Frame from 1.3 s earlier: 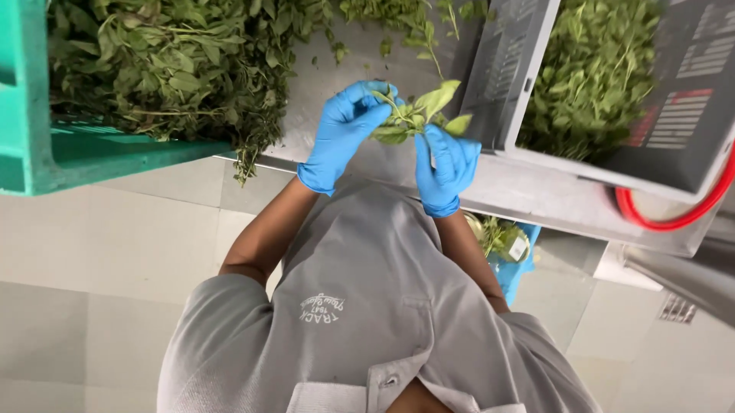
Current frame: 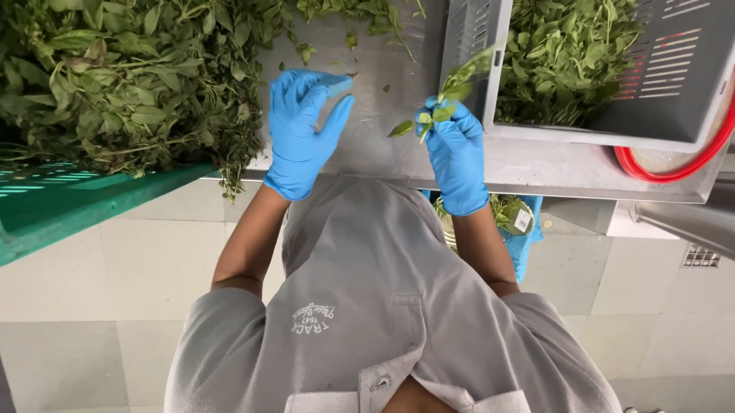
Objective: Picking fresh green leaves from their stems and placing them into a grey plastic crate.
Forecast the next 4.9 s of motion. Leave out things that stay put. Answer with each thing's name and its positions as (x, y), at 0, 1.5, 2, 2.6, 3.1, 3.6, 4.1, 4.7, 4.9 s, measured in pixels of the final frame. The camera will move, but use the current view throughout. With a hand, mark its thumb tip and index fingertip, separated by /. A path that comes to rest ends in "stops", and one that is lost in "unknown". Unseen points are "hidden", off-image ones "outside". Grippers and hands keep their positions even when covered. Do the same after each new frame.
leafy green sprig: (436, 109) (401, 168) (489, 131) hidden hidden hidden hidden hidden hidden
small leafy green sprig: (394, 25) (394, 25) (394, 25) (421, 15) (444, 6) (414, 91) (394, 123) hidden hidden
left hand: (351, 103)/(348, 84) (393, 178)/(389, 168) (484, 125)/(487, 120) (492, 41)/(510, 13) (357, 123)/(352, 105) (411, 104)/(403, 83) (362, 113)/(368, 107) (401, 164)/(408, 146) (396, 201)/(391, 196)
right hand: (441, 116)/(439, 104) (418, 172)/(411, 167) (491, 207)/(505, 198) (484, 181)/(495, 170) (455, 35)/(465, 26) (437, 123)/(442, 119) (412, 149)/(412, 143) (416, 160)/(418, 154) (421, 201)/(422, 197)

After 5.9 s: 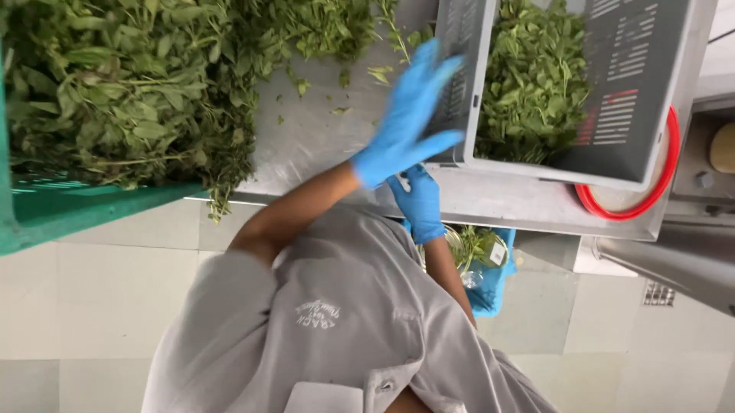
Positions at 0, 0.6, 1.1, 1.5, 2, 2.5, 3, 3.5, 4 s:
long leafy green stem: (394, 29) outside (339, 143) (344, 226) (350, 293) (359, 313) (332, 407) (320, 334) (341, 329)
left hand: (462, 132)/(452, 60) (291, 156)/(281, 146) (355, 152)/(353, 139) (336, 189)/(331, 178) (340, 227)/(340, 194) (351, 258)/(347, 238) (314, 254)/(306, 252) (346, 252)/(346, 236) (309, 234)/(312, 236)
right hand: (390, 175)/(401, 162) (378, 58)/(382, 63) (366, 179)/(368, 170) (369, 182)/(366, 180) (380, 221)/(382, 212) (394, 230)/(393, 222) (384, 264)/(382, 268) (365, 235)/(365, 234) (382, 247)/(379, 248)

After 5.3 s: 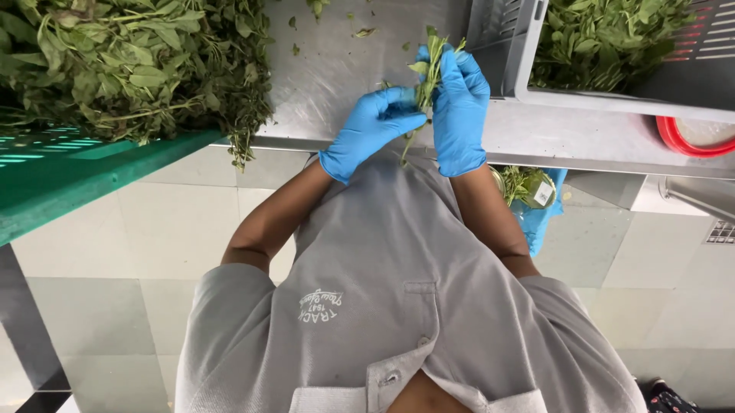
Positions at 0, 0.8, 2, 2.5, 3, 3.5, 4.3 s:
long leafy green stem: (426, 86) (410, 71) (388, 198) (413, 105) (412, 139) (410, 123) (449, 97)
left hand: (418, 118)/(420, 100) (393, 93)/(394, 87) (404, 184)/(392, 189) (373, 117)/(373, 117) (308, 91)/(316, 110) (398, 111)/(417, 112) (420, 103)/(432, 95)
right hand: (449, 61)/(442, 53) (421, 101)/(419, 96) (421, 181)/(421, 171) (433, 133)/(426, 133) (429, 173)/(423, 176) (439, 150)/(428, 149) (464, 98)/(438, 82)

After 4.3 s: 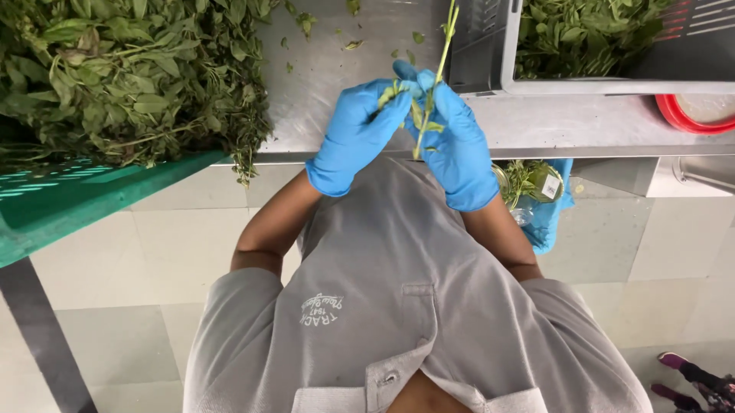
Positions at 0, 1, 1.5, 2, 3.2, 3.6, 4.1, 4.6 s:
loose green leaf scraps: (401, 94) (401, 94) (391, 33) (417, 51) hidden (278, 11) hidden hidden
left hand: (406, 99)/(417, 90) outside unknown
right hand: (448, 89)/(421, 76) (464, 131)/(467, 115) (381, 72)/(385, 30) (440, 65)/(427, 51) outside (300, 32)/(280, 12) (478, 94)/(473, 82) (503, 170)/(528, 160)

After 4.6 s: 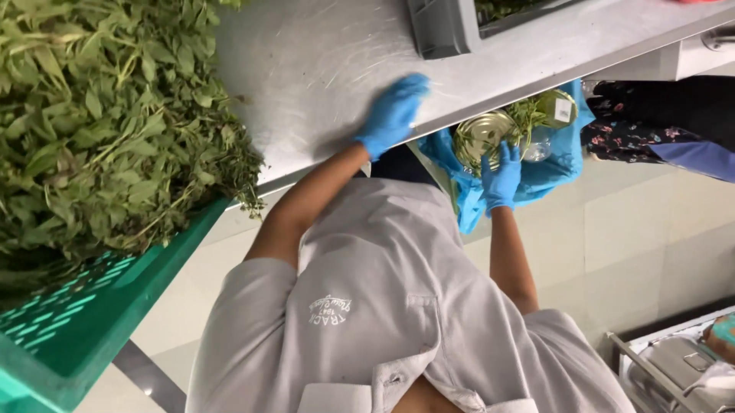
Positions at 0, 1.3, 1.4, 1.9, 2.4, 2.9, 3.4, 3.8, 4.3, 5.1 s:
bunch of green sprigs: hidden outside outside outside outside outside outside outside (370, 27) (407, 69)
left hand: (414, 105)/(426, 92) (137, 9)/outside outside outside outside outside outside outside (261, 22)/outside (278, 42)/(280, 87)
right hand: (483, 159)/(505, 142) (238, 124)/(240, 100) (245, 96)/(245, 83) outside outside outside outside outside (347, 32)/(345, 11) (358, 61)/(355, 55)

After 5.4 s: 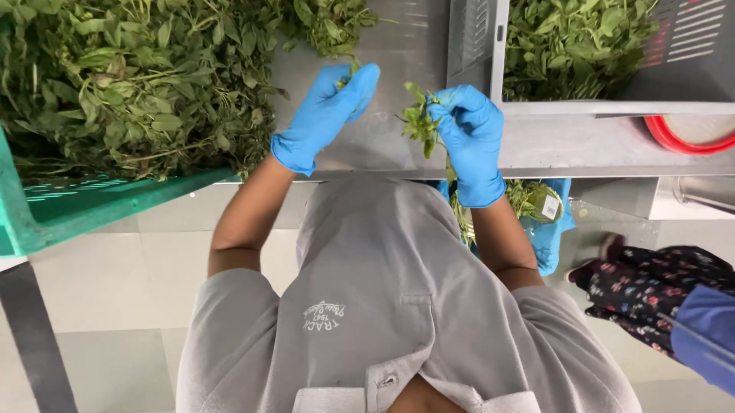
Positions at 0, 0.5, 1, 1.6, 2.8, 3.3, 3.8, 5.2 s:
bunch of green sprigs: (423, 122) (410, 130) (468, 121) (482, 111) (479, 170) (466, 156) (498, 137) hidden
left hand: (370, 75)/(363, 103) (415, 138)/(408, 134) (407, 104)/(415, 117) (421, 94)/(430, 102) (544, 167)/(563, 142) (498, 91)/(482, 116) unknown
right hand: (429, 113)/(435, 108) (421, 140)/(431, 129) (483, 120)/(461, 113) (516, 101)/(516, 93) (529, 169)/(528, 164) (526, 168)/(516, 157) (560, 136)/(549, 126) (360, 41)/(373, 2)

